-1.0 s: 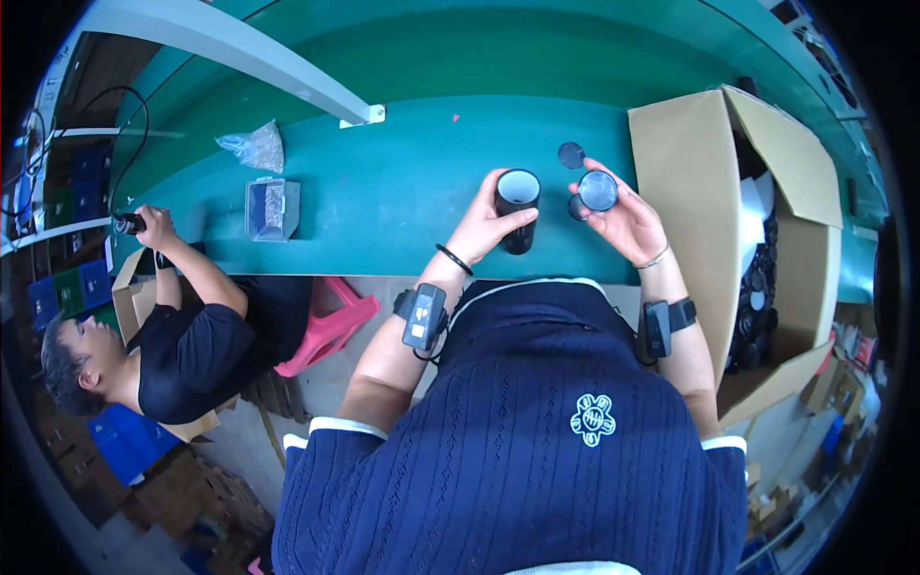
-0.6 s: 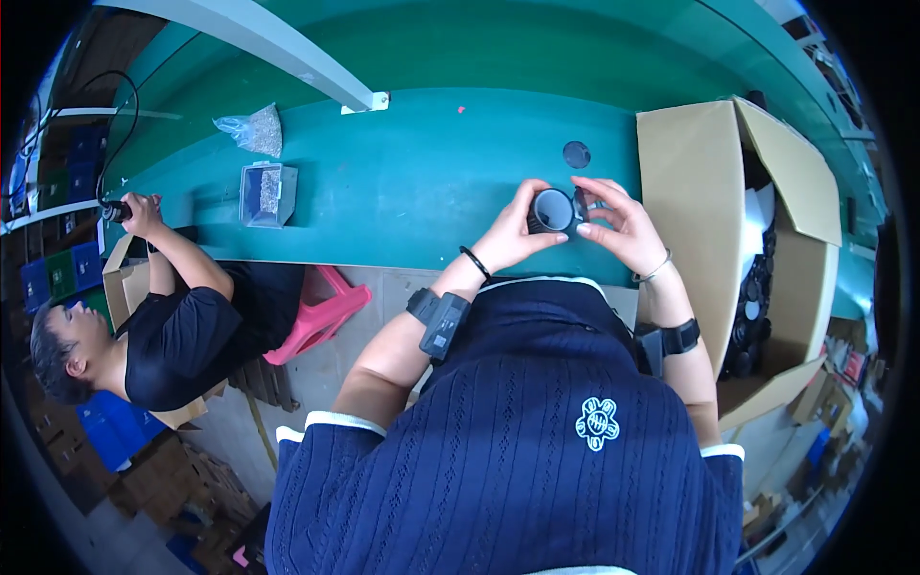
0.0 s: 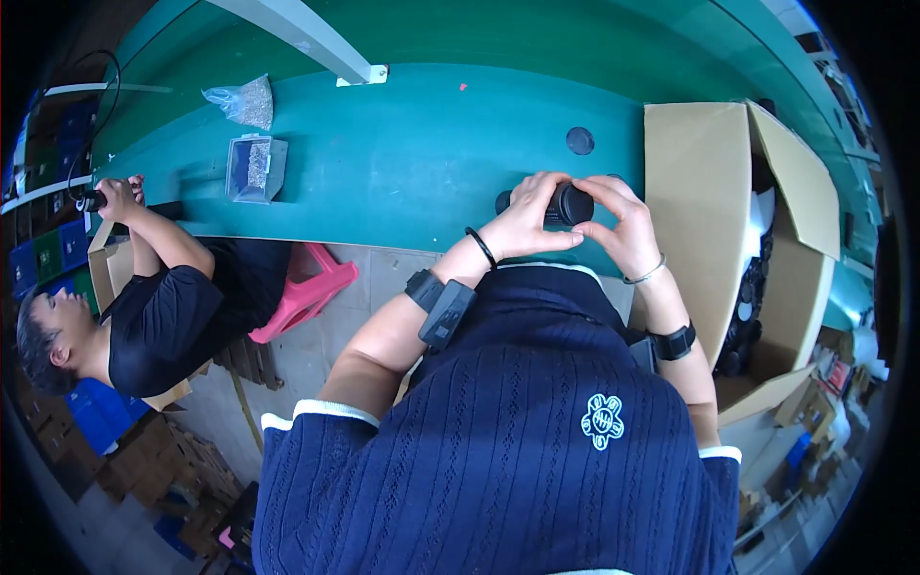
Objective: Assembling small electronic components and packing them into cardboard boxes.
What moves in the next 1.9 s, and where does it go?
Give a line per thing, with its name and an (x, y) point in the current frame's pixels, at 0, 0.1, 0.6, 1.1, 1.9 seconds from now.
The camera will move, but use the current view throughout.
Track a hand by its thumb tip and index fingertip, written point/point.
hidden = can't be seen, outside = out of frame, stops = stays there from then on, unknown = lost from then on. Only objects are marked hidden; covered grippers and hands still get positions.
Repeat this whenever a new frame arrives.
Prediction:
round black end cap: (575, 204) (575, 205) (575, 206) (570, 205) (537, 208)
left hand: (576, 239)/(570, 179) (581, 239)/(570, 179) (584, 238)/(571, 180) (577, 224)/(570, 184) (554, 227)/(547, 167)
right hand: (582, 230)/(582, 184) (586, 229)/(582, 185) (591, 229)/(582, 186) (581, 233)/(572, 192) (544, 206)/(529, 185)

